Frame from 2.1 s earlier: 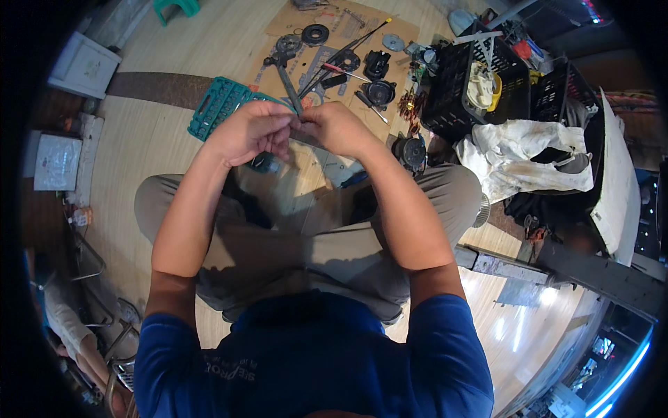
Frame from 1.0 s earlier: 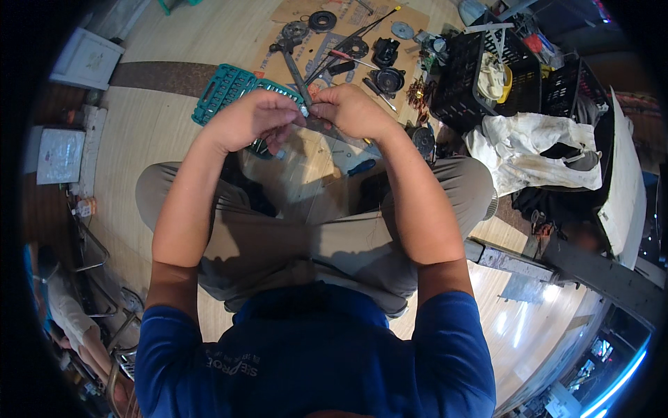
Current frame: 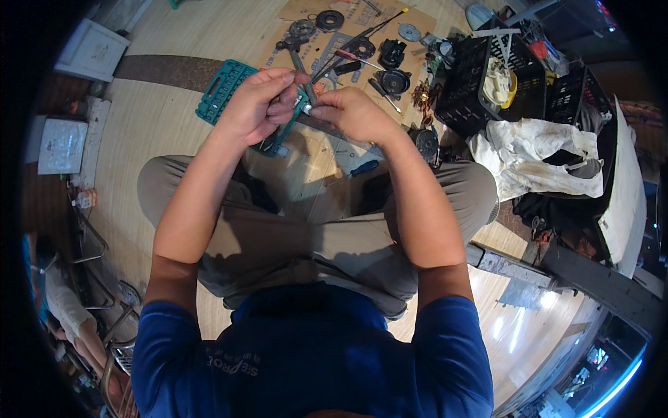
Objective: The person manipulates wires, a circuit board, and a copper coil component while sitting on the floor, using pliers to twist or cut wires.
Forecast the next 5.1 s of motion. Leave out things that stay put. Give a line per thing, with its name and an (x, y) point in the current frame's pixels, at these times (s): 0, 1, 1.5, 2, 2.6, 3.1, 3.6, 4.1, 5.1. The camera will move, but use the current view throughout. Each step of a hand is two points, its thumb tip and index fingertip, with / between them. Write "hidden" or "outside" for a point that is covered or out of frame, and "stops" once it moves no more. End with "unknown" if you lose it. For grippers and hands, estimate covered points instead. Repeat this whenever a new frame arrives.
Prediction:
thin copper wire coil: (296, 84) (301, 92) (285, 78) (289, 76) (293, 82) (316, 119) (311, 106) (294, 86) (322, 113)
left hand: (291, 76)/(308, 78) (297, 74)/(308, 77) (276, 63)/(302, 58) (295, 78)/(303, 62) (288, 73)/(301, 70) (312, 105)/(316, 120) (307, 98)/(311, 108) (280, 73)/(299, 67) (320, 118)/(322, 129)
right hand: (316, 110)/(318, 112) (308, 106)/(300, 109) (304, 109)/(300, 111) (305, 115)/(304, 125) (303, 120)/(306, 131) (320, 122)/(324, 122) (312, 113)/(312, 117) (302, 115)/(293, 119) (335, 107)/(344, 105)

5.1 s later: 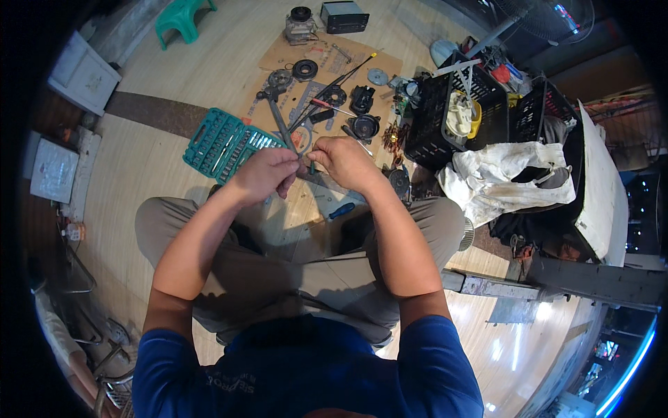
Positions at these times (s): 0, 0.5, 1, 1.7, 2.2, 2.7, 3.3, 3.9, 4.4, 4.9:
thin copper wire coil: (300, 162) (281, 152) (273, 135) (276, 135) (260, 123) (252, 129) (216, 111) (208, 101) (243, 100) (271, 147)
small dark scrap piece: hidden hidden hidden hidden hidden (383, 112) (450, 319) hidden hidden hidden
left hand: (299, 166)/(300, 176) (280, 143)/(291, 147) (265, 125)/(282, 127) (273, 131)/(280, 139) (244, 115)/(258, 117) (241, 126)/(255, 128) (211, 107)/(218, 108) (207, 100)/(214, 94) (235, 97)/(247, 99) (260, 135)/(270, 145)
right hand: (311, 157)/(319, 154) (294, 168)/(286, 170) (294, 170)/(296, 168) (354, 121)/(353, 120) (305, 159)/(297, 165) (379, 115)/(380, 109) (453, 323)/(452, 322) (400, 411)/(407, 396) (307, 168)/(309, 141) (281, 152)/(280, 154)

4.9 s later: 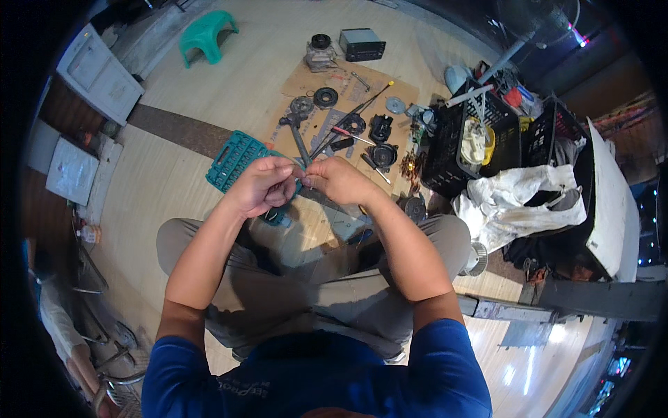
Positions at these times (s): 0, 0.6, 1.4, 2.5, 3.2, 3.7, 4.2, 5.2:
thin copper wire coil: (297, 176) (299, 167) (312, 189) (318, 188) (294, 158) (318, 187) (300, 164) (299, 168)
left hand: (288, 164)/(298, 174) (298, 156)/(307, 155) (308, 191)/(313, 198) (309, 189)/(318, 196) (289, 150)/(303, 143) (311, 187)/(316, 196) (296, 153)/(311, 149) (295, 156)/(308, 150)
right hand: (306, 180)/(305, 182) (309, 178)/(304, 189) (319, 193)/(322, 194) (325, 192)/(330, 199) (302, 192)/(302, 203) (327, 178)/(330, 185) (305, 193)/(305, 204) (306, 190)/(301, 198)

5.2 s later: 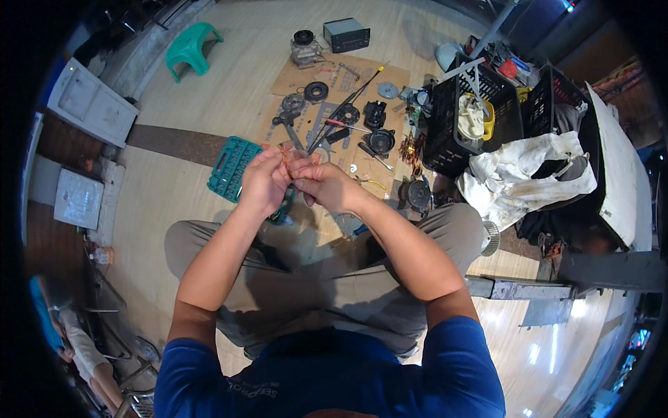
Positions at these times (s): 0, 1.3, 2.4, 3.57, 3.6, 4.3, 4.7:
thin copper wire coil: (287, 163) (284, 158) (294, 166) (297, 191) (299, 193) (282, 158) (307, 188)
left hand: (282, 152)/(294, 145) (273, 152)/(291, 154) (285, 163)/(292, 173) (284, 184)/(288, 193) (295, 197)/(296, 207) (275, 149)/(289, 143) (302, 181)/(303, 195)
right hand: (297, 184)/(293, 193) (303, 191)/(307, 198) (309, 193)/(315, 201) (306, 195)/(308, 204) (307, 196)/(310, 205) (294, 193)/(296, 203) (314, 193)/(318, 200)

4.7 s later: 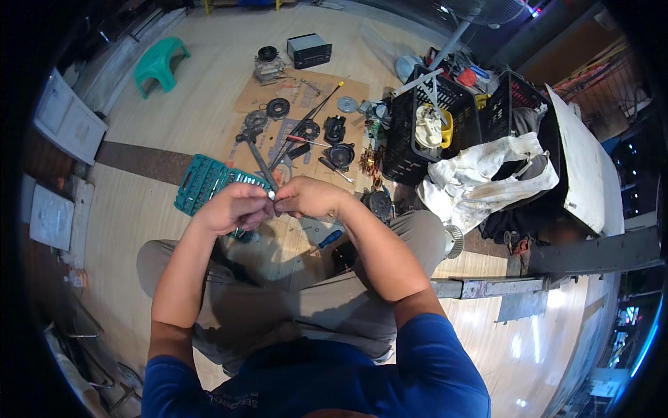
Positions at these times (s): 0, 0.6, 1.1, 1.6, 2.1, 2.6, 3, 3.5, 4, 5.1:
thin copper wire coil: (270, 203) (290, 181) (263, 169) (301, 194) (296, 187) (271, 170) (271, 176) (288, 183) (250, 171) (250, 147)
left hand: (266, 196)/(267, 209) (281, 197)/(281, 199) (262, 156)/(273, 163) (297, 210)/(301, 211) (284, 209)/(284, 206) (271, 168)/(280, 165) (259, 166)/(270, 172) (282, 202)/(282, 204) (238, 161)/(255, 157) (238, 148)/(246, 149)
right hand: (277, 207)/(282, 214) (293, 182)/(295, 191) (272, 190)/(277, 199) (289, 196)/(302, 205) (294, 180)/(302, 190) (276, 187)/(277, 197) (283, 198)/(287, 205) (289, 183)/(292, 193) (269, 203)/(268, 210) (252, 175)/(246, 174)

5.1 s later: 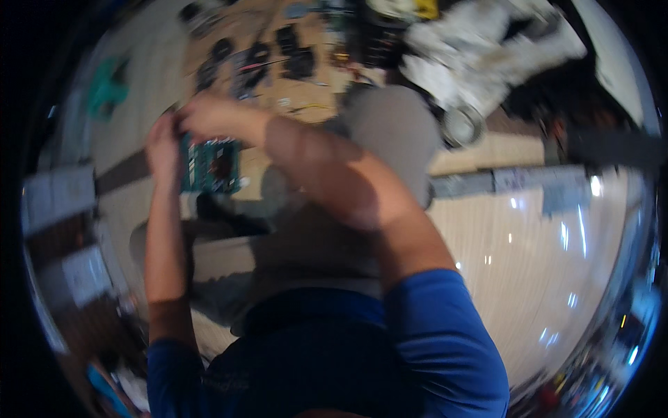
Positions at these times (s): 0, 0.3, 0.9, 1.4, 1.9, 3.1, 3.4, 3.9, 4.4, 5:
thin copper wire coil: (173, 111) (158, 111) (152, 132) (201, 136) (181, 143) (186, 147) (185, 148) (193, 156) (192, 141) (193, 145)
left hand: (166, 119)/(177, 113) (163, 106)/(173, 101) (135, 135)/(144, 128) (204, 145)/(212, 148) (161, 126)/(175, 120) (178, 145)/(191, 153) (181, 143)/(191, 154) (176, 132)/(194, 141) (179, 128)/(194, 145) (184, 134)/(196, 155)
right hand: (180, 137)/(179, 138) (186, 138)/(184, 145) (189, 154)/(194, 159) (200, 132)/(213, 131) (191, 145)/(193, 151) (186, 140)/(181, 134) (187, 143)/(186, 137) (188, 129)/(193, 130) (187, 125)/(191, 127) (186, 133)/(188, 135)

